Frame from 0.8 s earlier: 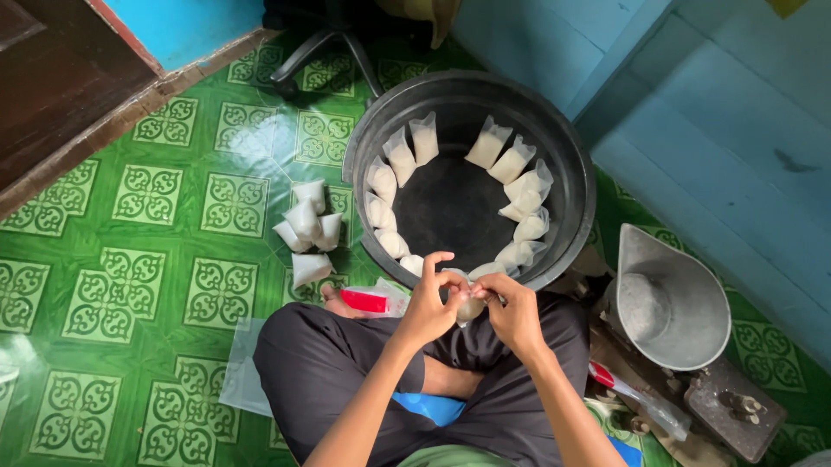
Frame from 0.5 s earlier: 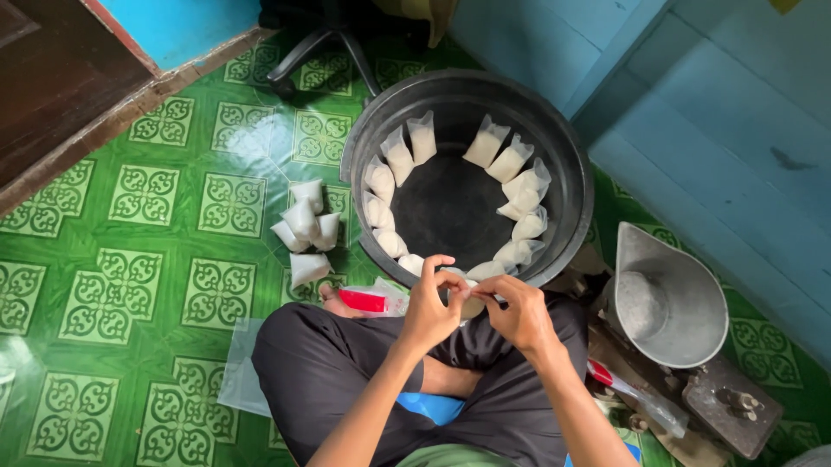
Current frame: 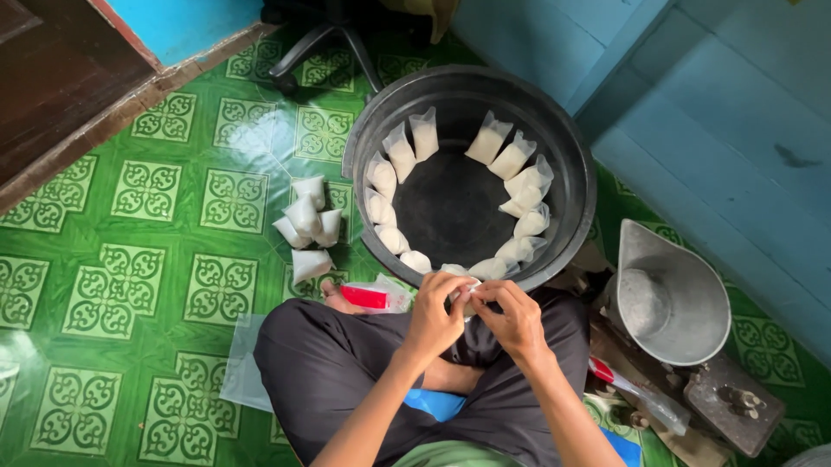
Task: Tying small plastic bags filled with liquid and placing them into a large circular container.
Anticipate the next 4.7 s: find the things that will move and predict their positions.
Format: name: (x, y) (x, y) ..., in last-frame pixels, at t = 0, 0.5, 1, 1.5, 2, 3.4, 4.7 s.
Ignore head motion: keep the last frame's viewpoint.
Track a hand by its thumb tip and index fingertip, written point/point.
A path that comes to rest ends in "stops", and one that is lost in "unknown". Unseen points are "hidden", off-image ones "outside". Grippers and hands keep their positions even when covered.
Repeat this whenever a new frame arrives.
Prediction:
small plastic bag with white filling: (466, 305) (466, 299) (468, 299) (468, 301) (469, 302) (471, 230) (314, 216)
left hand: (469, 292)/(476, 283) (470, 289)/(464, 285) (459, 279)/(450, 282) (470, 295)/(461, 295) (467, 293)/(455, 297) (303, 299)/(286, 288) (295, 293)/(290, 292)
right hand: (470, 296)/(479, 298) (473, 291)/(476, 289) (487, 291)/(481, 297) (477, 307)/(480, 305) (481, 296)/(484, 308) (493, 249)/(422, 192) (305, 262)/(286, 249)

